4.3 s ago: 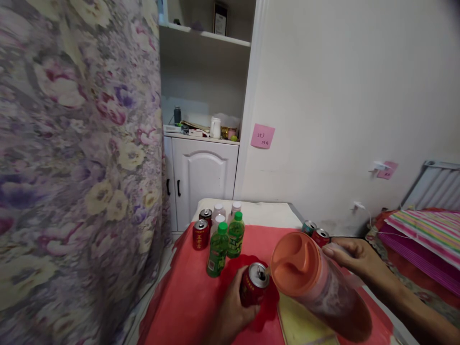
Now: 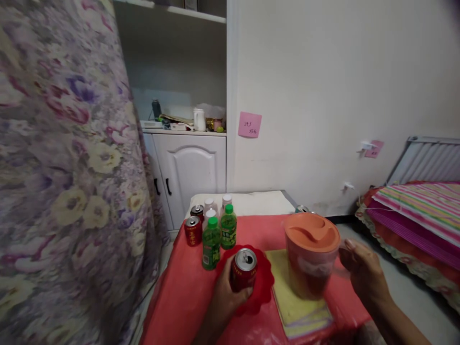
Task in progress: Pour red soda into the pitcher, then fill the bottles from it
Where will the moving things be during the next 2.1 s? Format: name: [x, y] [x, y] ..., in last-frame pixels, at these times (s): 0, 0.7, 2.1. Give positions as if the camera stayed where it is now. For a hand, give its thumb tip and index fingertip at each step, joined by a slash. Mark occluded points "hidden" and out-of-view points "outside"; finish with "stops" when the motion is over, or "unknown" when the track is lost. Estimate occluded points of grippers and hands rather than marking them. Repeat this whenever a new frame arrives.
clear pitcher with orange lid: hidden [298, 251] [302, 260]
red soda can: [244, 270] [245, 272] [252, 278]
left hand: [253, 287]/[243, 256] [253, 285]/[240, 257] [262, 302]/[252, 261]

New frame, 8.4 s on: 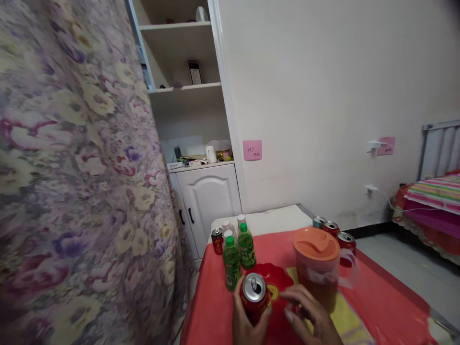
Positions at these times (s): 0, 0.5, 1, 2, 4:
left hand: [263, 303]/[243, 280] [265, 305]/[249, 280] [266, 308]/[252, 281] [268, 308]/[252, 281] [258, 305]/[243, 279]
right hand: [283, 307]/[274, 298] [272, 300]/[262, 285] [270, 297]/[262, 284] [271, 300]/[265, 280] unknown

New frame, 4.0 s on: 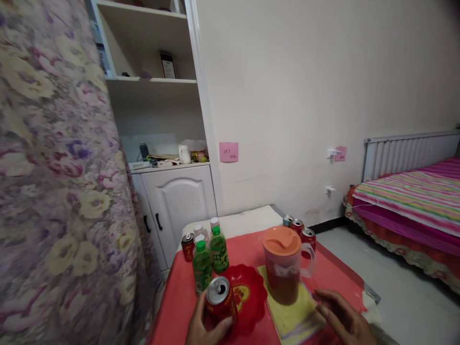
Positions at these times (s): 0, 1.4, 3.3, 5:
clear pitcher with orange lid: [282, 265] [282, 264] [282, 270] [269, 286]
red soda can: [221, 303] [228, 286] [230, 293] [234, 297]
left hand: [227, 313]/[214, 287] [234, 296]/[227, 271] [240, 308]/[231, 275] [245, 317]/[234, 279]

